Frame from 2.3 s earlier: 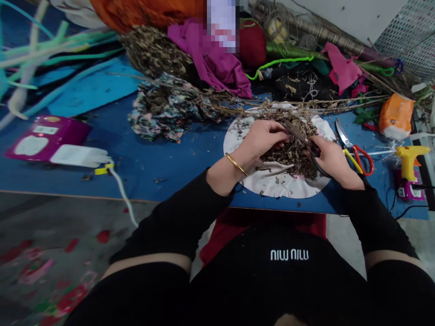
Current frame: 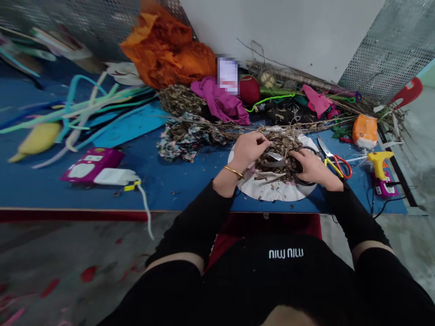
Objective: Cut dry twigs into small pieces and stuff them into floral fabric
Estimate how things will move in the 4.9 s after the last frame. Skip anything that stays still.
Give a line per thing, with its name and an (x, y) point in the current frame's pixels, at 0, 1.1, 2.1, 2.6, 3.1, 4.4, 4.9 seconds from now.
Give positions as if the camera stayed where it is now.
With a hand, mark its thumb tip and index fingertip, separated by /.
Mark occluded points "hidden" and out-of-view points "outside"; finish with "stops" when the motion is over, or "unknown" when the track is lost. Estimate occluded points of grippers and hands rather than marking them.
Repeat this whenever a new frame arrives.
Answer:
left hand: (271, 142)/(267, 147) (236, 122)/(234, 127) (179, 105)/(181, 119) (162, 105)/(168, 119) (102, 100)/(111, 113) unknown
right hand: (295, 171)/(289, 154) (298, 162)/(295, 155) (300, 158)/(297, 152) (262, 129)/(260, 128) (265, 130)/(263, 129) (271, 134)/(269, 133) (271, 134)/(269, 134)

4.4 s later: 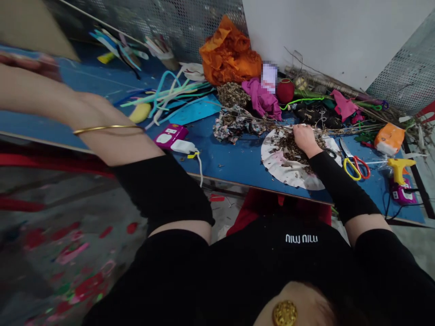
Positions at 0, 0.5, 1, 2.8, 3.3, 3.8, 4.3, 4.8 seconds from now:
long dry branch: hidden hidden hidden (319, 133) (307, 130) (300, 123) (285, 123) (276, 107)
right hand: (297, 131)/(294, 131) (297, 131)/(295, 131) (298, 129)/(293, 120) outside (340, 134)/(337, 134) (340, 129)/(335, 128) (324, 128)/(320, 128) (338, 126)/(338, 118)

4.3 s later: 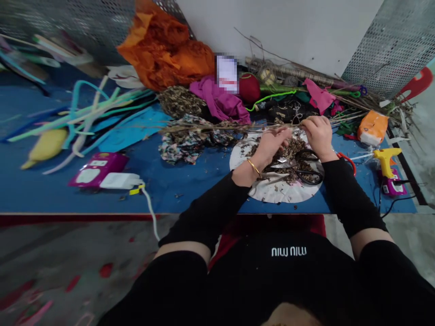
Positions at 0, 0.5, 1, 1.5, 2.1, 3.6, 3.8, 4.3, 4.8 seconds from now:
long dry branch: (251, 128) (235, 110) (233, 113) (226, 122) (221, 112) (201, 113) (202, 110) (200, 117) (202, 123)
left hand: (292, 130)/(291, 132) (240, 90)/(251, 108) (233, 89)/(251, 106) (286, 118)/(284, 122) (283, 117)/(284, 120) (224, 106)/(242, 113) (225, 106)/(236, 116) (227, 116)/(226, 120) (244, 121)/(238, 124)
right hand: (302, 125)/(298, 125) (318, 120)/(317, 111) (312, 119)/(307, 120) (300, 123)/(294, 124) (302, 120)/(296, 122) (303, 123)/(298, 123) (302, 123)/(297, 124) stops

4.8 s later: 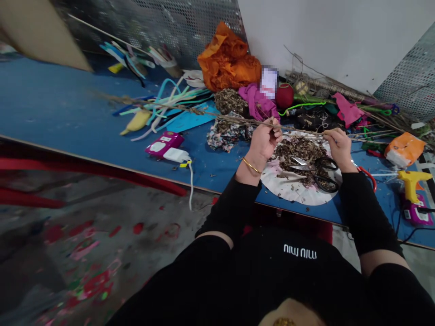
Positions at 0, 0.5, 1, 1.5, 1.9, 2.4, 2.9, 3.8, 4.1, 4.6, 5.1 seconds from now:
long dry branch: (246, 121) (247, 132) (246, 117) (240, 116) (244, 124) (247, 124) (241, 117) (246, 125) (252, 128) (265, 133) (272, 145)
left hand: (277, 124)/(273, 126) (290, 126)/(284, 132) (259, 130)/(255, 129) (240, 115)/(244, 121) (257, 115)/(254, 124) (279, 124)/(277, 132) (223, 116)/(228, 112) (204, 93)/(219, 118) (224, 103)/(222, 127) (234, 116)/(231, 128) unknown
right hand: (325, 135)/(321, 136) (324, 136)/(319, 138) (328, 134)/(323, 135) (328, 135)/(323, 135) (325, 136)/(321, 137) (323, 137)/(319, 138) (329, 135)/(325, 135) (321, 140)/(317, 142) (319, 139)/(314, 141) (332, 136)/(328, 136) (340, 168)/(336, 167)

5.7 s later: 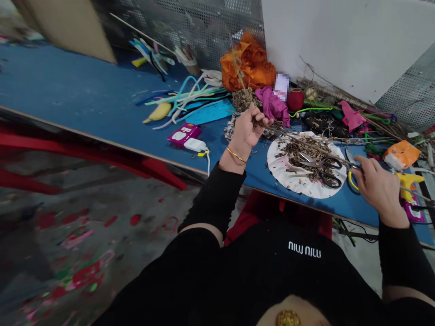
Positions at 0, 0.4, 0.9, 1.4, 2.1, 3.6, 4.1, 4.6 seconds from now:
large black scissors: (319, 167) (319, 167) (319, 167) (319, 167) (318, 167) (296, 167) (291, 167) (291, 167)
long dry branch: (289, 138) (287, 137) (286, 146) (284, 142) (265, 144) (257, 143) (261, 145) (264, 143)
left hand: (253, 94)/(252, 116) (250, 97)/(250, 118) (257, 106)/(256, 121) (241, 106)/(250, 126) (252, 126)/(255, 142) (261, 135)/(267, 146) (267, 139)/(269, 152) (268, 137)/(270, 151)
right hand: (355, 168)/(354, 164) (353, 170)/(352, 172) (337, 195)/(339, 210) (345, 165)/(346, 168) (331, 179)/(327, 162) (285, 173)/(290, 171) (283, 173)/(288, 172) (292, 177)/(287, 171)

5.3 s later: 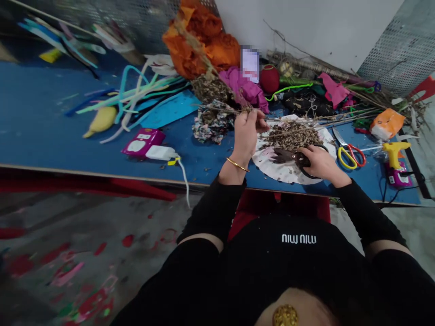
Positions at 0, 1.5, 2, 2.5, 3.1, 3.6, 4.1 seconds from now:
large black scissors: (294, 157) (301, 161) stops
long dry branch: (258, 116) (298, 67) (342, 63) hidden hidden hidden hidden
bunch of leafy dry twig tips: hidden (203, 74) (260, 103) (292, 127) (299, 122) (305, 124) (304, 125)
left hand: (257, 100)/(258, 116) (233, 101)/(240, 109) (269, 108)/(268, 119) (287, 129)/(284, 140) (289, 129)/(286, 137) (294, 131)/(294, 138) (303, 134)/(303, 143)
right hand: (305, 166)/(298, 151) (327, 70)/(322, 68) (372, 67)/(369, 68) (303, 107)/(295, 99) (316, 112)/(309, 114) (318, 112)/(306, 102) (313, 111)/(309, 111)

